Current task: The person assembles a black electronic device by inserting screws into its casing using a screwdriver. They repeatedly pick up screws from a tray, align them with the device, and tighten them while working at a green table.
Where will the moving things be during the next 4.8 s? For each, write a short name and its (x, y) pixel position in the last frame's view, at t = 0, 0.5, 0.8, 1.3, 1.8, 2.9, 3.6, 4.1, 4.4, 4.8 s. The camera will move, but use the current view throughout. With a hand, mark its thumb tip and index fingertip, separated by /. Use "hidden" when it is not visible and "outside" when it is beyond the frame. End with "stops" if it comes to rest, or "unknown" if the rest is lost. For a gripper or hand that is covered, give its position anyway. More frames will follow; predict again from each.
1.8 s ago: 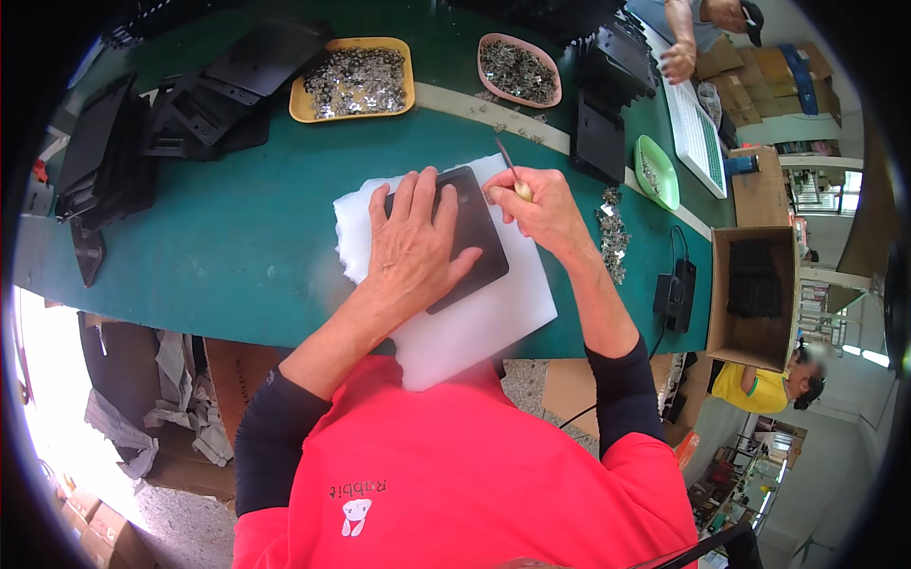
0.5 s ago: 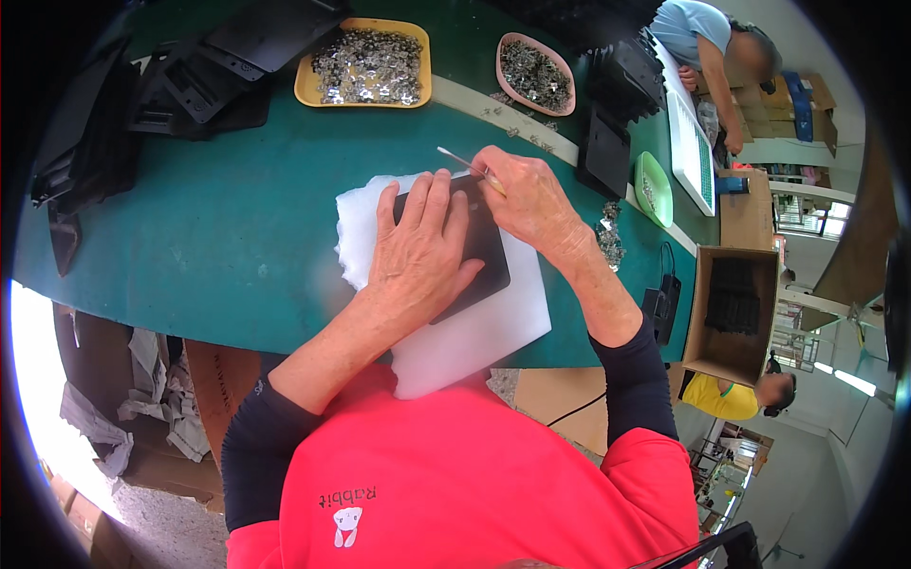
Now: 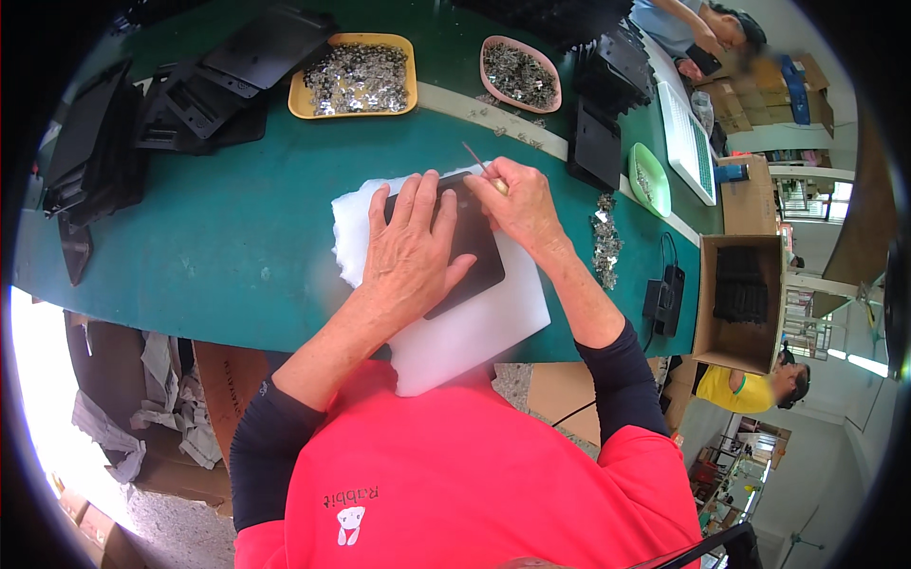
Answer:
black plastic device casing: (447, 245) (446, 246) (446, 246) (444, 241) (446, 243) (475, 277) stops
white foam sheet: (443, 276) (443, 276) (443, 276) (443, 276) (445, 271) (475, 265) stops
yellow-handled screwdriver: (491, 175) (489, 182) (488, 172) (490, 187) (519, 215) (455, 279) (457, 275) (456, 275) (460, 271) (450, 278)
left hand: (460, 257)/(449, 194) (462, 260)/(450, 195) (458, 259)/(449, 194) (454, 251)/(445, 191) (436, 251)/(443, 189) (459, 339)/(447, 294) stops
right hand: (472, 183)/(483, 184) (478, 183)/(488, 188) (470, 185)/(478, 193) (472, 192)/(483, 198) (506, 209)/(507, 211) (468, 300)/(449, 263) (465, 298)/(449, 260) (464, 292)/(451, 262) (460, 285)/(445, 260) (458, 291)/(439, 260)

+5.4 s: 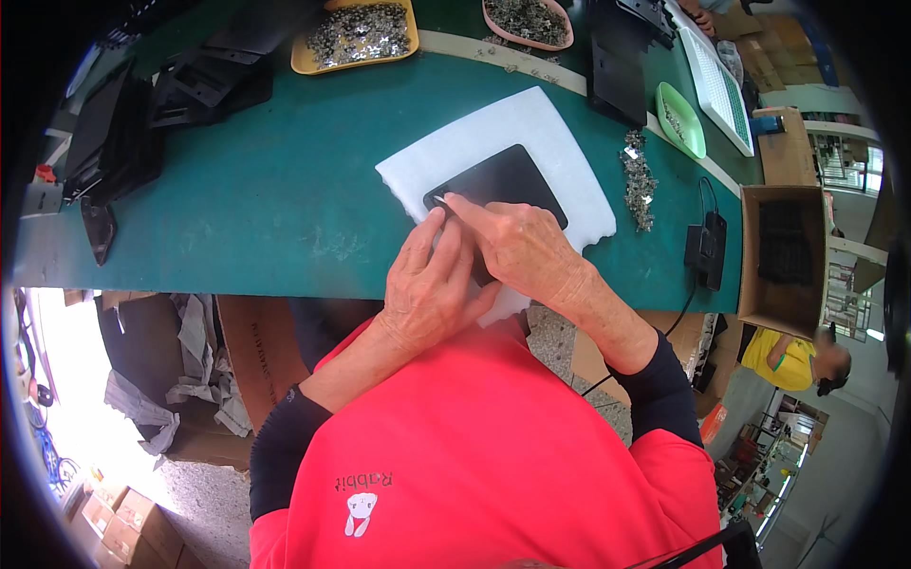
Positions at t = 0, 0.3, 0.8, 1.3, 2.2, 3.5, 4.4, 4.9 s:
black plastic device casing: (494, 211) (494, 209) (492, 210) (498, 210) (474, 186) stops
white foam sheet: (495, 202) (495, 202) (495, 202) (504, 200) (461, 213) stops
yellow-handled screwdriver: (467, 216) (466, 214) (464, 204) (566, 150) (431, 280) (500, 74) (523, 119) (535, 138)
left hand: (483, 276)/(464, 238) (481, 276)/(464, 237) (481, 281)/(468, 237) (493, 287)/(445, 217) (414, 126)/(412, 108) (381, 57)/(367, 57) (486, 139)/(485, 143) (483, 141)/(486, 147)
right hand: (483, 227)/(460, 199) (483, 227)/(459, 198) (471, 220)/(463, 208) (567, 155)/(569, 158) (436, 286)/(434, 282) (493, 82)/(495, 80) (499, 142)/(498, 143) (506, 146)/(499, 149)

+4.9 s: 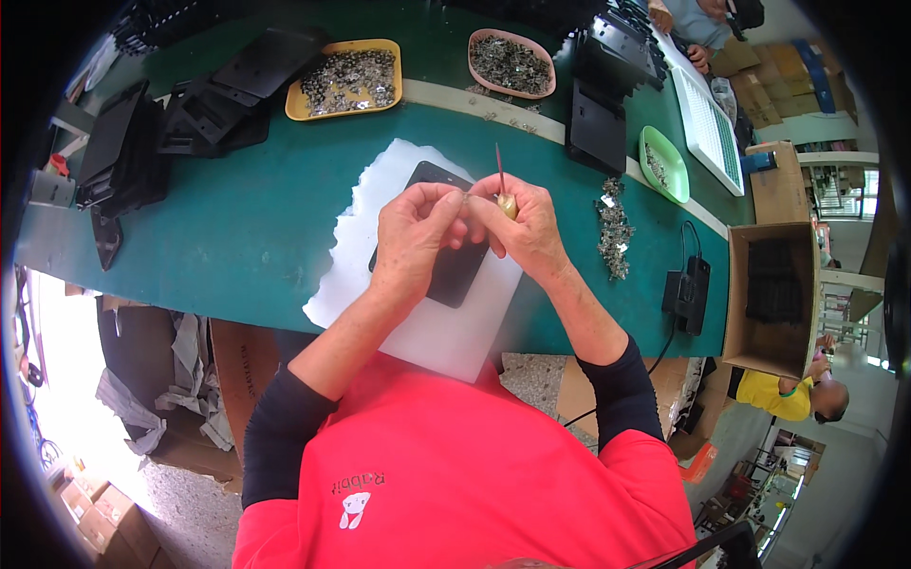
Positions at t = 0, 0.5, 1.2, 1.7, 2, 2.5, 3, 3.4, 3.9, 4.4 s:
black plastic device casing: (434, 235) (423, 236) (402, 236) stops
white foam sheet: (421, 262) (406, 260) (383, 258) stops
yellow-handled screwdriver: (504, 191) (529, 205) (492, 225) (488, 225) (488, 276) (468, 282) (484, 263) (485, 301) (487, 367) (492, 393)
small silver metal fastener: (465, 196) (468, 213) (472, 237) (465, 235) (445, 276) (435, 274) (451, 282) (444, 302) hidden hidden
left hand: (454, 194)/(458, 199) (433, 248)/(439, 236) (460, 244)/(463, 241) (455, 244)/(452, 241) (434, 276)/(431, 269) (426, 281)/(428, 275) (441, 285)/(447, 279) (441, 302)/(435, 310) (448, 348)/(447, 353) (453, 361)/(456, 364)
right hand: (475, 199)/(470, 201) (511, 212)/(509, 218) (483, 237)/(483, 234) (476, 241)/(477, 236) (474, 279)/(475, 266) (460, 277)/(458, 273) (459, 283)/(459, 286) (465, 303)/(462, 299) (494, 335)/(464, 330) (491, 357)/(457, 357)

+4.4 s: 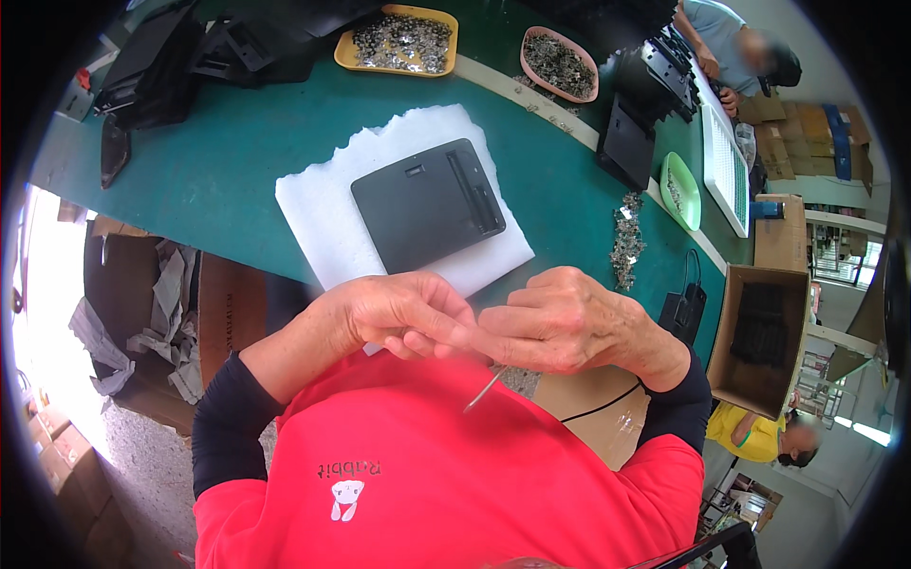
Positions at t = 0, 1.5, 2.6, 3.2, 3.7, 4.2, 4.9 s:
yellow-handled screwdriver: (501, 373) (480, 192) (496, 165) (465, 173) (487, 177) (484, 181) (479, 185)
small silver metal fastener: hidden (437, 222) (438, 173) (443, 185) hidden hidden hidden
left hand: (464, 335)/(465, 340) (430, 220)/(438, 208) (435, 167)/(436, 160) (439, 185)/(440, 183) (432, 155)/(429, 149) (431, 155)/(429, 149) (434, 186)/(437, 152)
right hand: (503, 337)/(473, 330) (493, 191)/(492, 185) (475, 180)/(480, 165) (454, 193)/(458, 186) (473, 187)/(477, 186) stops

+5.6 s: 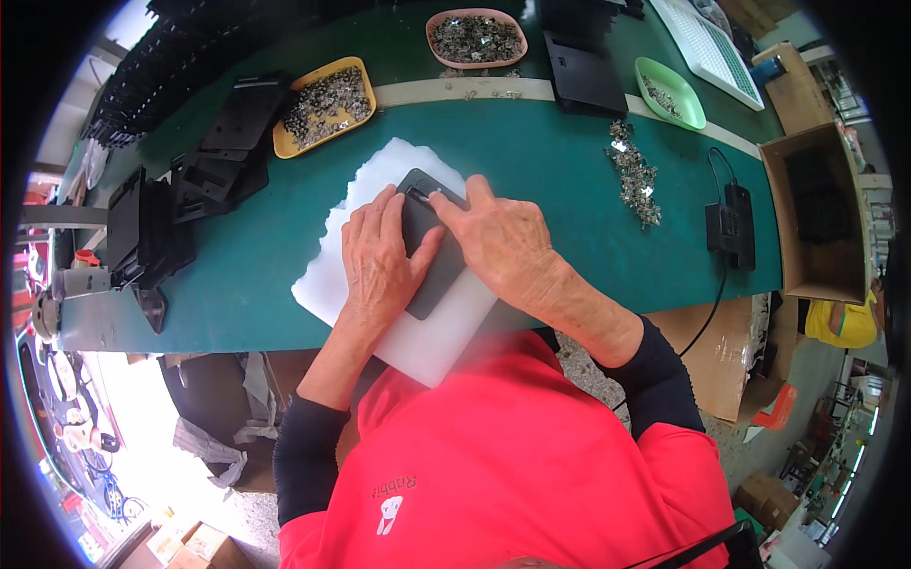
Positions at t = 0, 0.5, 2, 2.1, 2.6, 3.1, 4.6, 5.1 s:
black plastic device casing: (419, 243) (423, 244) (431, 246) (433, 246) (430, 240) (427, 243) (386, 265) (387, 262)
yellow-handled screwdriver: (447, 213) (451, 216) (489, 222) (489, 222) (487, 212) (452, 207) (498, 184) (467, 249)
left hand: (429, 233)/(401, 191) (431, 234)/(412, 188) (446, 237)/(450, 203) (447, 238)/(449, 204) (441, 229)/(412, 189) (436, 237)/(401, 195) (422, 286)/(431, 257) (439, 274)/(425, 253)
right hand: (466, 230)/(444, 199) (449, 223)/(432, 197) (496, 235)/(479, 208) (488, 234)/(480, 212) (483, 221)/(483, 216) (459, 223)/(433, 192) (491, 185)/(484, 196) (471, 251)/(471, 250)

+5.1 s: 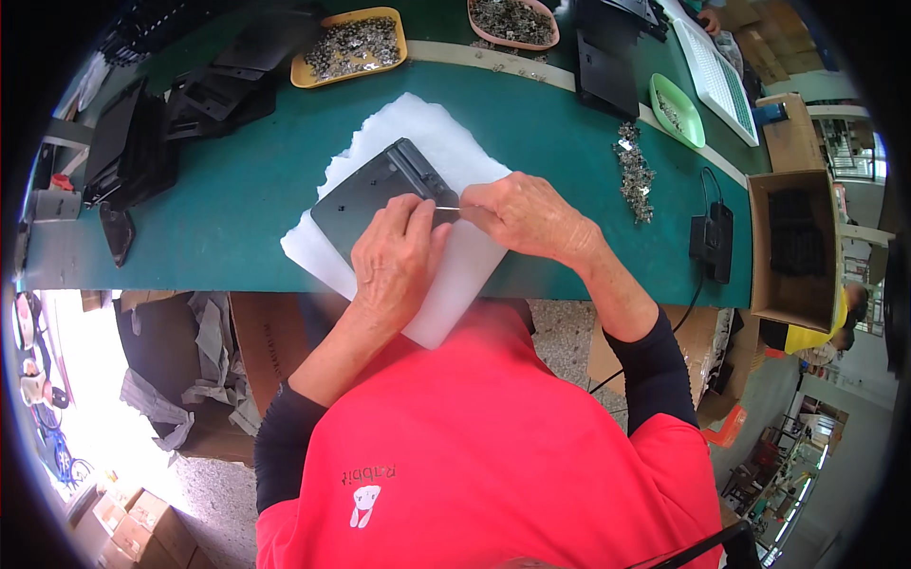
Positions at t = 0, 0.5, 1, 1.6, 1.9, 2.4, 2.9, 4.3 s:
yellow-handled screwdriver: (471, 211) (472, 215) (469, 218) (508, 137) (474, 181) (472, 203) (424, 98) (486, 142)
left hand: (439, 230)/(431, 205) (438, 226)/(436, 216) (435, 223)/(433, 216) (430, 226)/(422, 201) (435, 233)/(425, 208) (430, 235)/(428, 207) (440, 227)/(428, 212) (428, 241)/(390, 163)
right hand: (476, 212)/(474, 212) (475, 221)/(472, 221) (482, 225)/(478, 223) (487, 134)/(467, 136) (467, 182)/(461, 163) (442, 198)/(441, 179) (402, 123)/(424, 127) (473, 162)/(465, 158)

